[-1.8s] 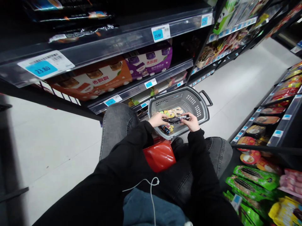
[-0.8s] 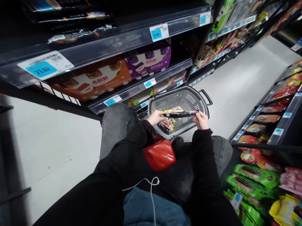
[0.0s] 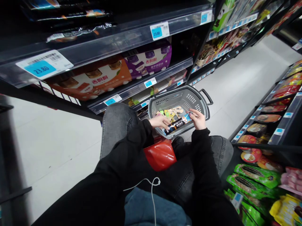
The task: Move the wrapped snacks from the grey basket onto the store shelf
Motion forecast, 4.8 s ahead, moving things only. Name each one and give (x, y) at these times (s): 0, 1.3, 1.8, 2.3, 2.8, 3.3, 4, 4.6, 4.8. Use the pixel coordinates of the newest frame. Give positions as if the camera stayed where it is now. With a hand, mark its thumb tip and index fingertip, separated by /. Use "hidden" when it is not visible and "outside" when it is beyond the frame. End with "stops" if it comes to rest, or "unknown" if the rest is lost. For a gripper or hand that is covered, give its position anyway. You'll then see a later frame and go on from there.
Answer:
black and blue stick sachet: (177, 124) hidden (162, 129) stops
black and blue stick sachet: (79, 33) (79, 33) (83, 34) (112, 43) (172, 115) (171, 117) (172, 117) (167, 133) (174, 127)
left hand: (170, 130)/(172, 126) (140, 90)/(145, 88) (73, 46)/(57, 32) (99, 58)/(85, 40) (166, 124)/(164, 117) (171, 121)/(172, 115) (168, 120)/(171, 119) (174, 121)/(171, 121) (177, 130)/(172, 127)

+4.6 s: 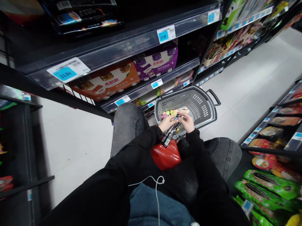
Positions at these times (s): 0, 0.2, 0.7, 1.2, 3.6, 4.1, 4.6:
black and blue stick sachet: (172, 132) (179, 127) (186, 124) (181, 112) (167, 131) (168, 128) (168, 128)
black and blue stick sachet: hidden hidden hidden hidden outside outside (178, 95)
left hand: (179, 122)/(176, 121) (182, 131)/(177, 127) (178, 140)/(184, 127) (170, 114)/(170, 110) (75, 5)/outside outside (174, 99)/(176, 101)
right hand: (178, 118)/(177, 114) (184, 114)/(183, 112) (196, 111)/(196, 108) (198, 113)/(198, 111) (173, 133)/(172, 135) (173, 132)/(173, 132) (178, 114)/(177, 118)

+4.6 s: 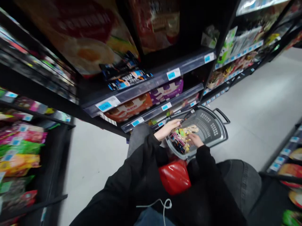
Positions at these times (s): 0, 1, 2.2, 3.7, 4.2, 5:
black and blue stick sachet: (184, 118) (192, 140) (193, 139) (183, 152) (177, 147) (177, 147)
black and blue stick sachet: (129, 80) (129, 80) (129, 80) (129, 80) (135, 78) (155, 87)
left hand: (181, 122)/(184, 123) (189, 151)/(193, 143) (186, 151)/(188, 147) (184, 153)/(182, 151) (129, 83)/(127, 80) (149, 94)/(154, 85)
right hand: (186, 134)/(186, 137) (198, 131)/(200, 132) (200, 132)/(202, 126) (182, 149)/(182, 149) (181, 153)/(181, 154) (177, 144)/(177, 144)

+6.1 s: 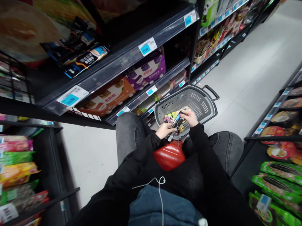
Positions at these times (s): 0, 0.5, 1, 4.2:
black and blue stick sachet: (174, 126) (176, 124) (175, 125) (169, 132)
black and blue stick sachet: (87, 61) (87, 61) (87, 61) (110, 87)
left hand: (179, 130)/(175, 131) (173, 134)/(174, 134) (171, 126)/(178, 136) (73, 89)/(77, 81)
right hand: (179, 115)/(179, 115) (181, 112)/(181, 114) (185, 113)/(183, 114) (167, 125)/(168, 125)

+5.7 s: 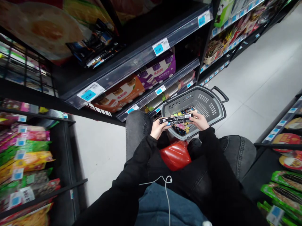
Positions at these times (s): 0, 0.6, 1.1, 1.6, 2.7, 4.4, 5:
black and blue stick sachet: (176, 121) (176, 131) (175, 136) (185, 124) (181, 121) (178, 134) (178, 134)
black and blue stick sachet: (175, 117) (189, 115) stops
black and blue stick sachet: hidden hidden hidden hidden hidden (88, 47) (86, 39)
left hand: (169, 122)/(168, 119) (179, 134)/(177, 133) (180, 134)/(177, 133) (182, 139)/(181, 135) (166, 121)/(170, 120) (89, 59)/(87, 53) (81, 56)/(75, 50)
right hand: (189, 118)/(188, 116) (181, 124)/(182, 121) (176, 128)/(177, 120) (190, 114)/(191, 113) (194, 116)/(194, 119) (185, 130)/(185, 131) (185, 129)/(185, 130)

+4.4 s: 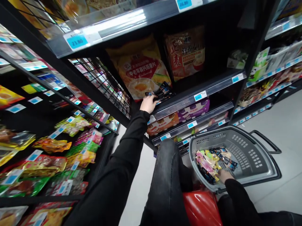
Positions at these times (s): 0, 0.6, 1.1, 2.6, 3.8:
black and blue stick sachet: (158, 95) (159, 91) (207, 136) (210, 177) (220, 162)
left hand: (157, 101)/(156, 97) (154, 100)/(152, 96) (198, 140)/(194, 135) (217, 173)/(211, 169) (210, 167)/(206, 158)
right hand: (217, 174)/(218, 175) (217, 173)/(217, 174) (220, 156)/(216, 152) (215, 160)/(218, 162) (235, 159)/(235, 153)

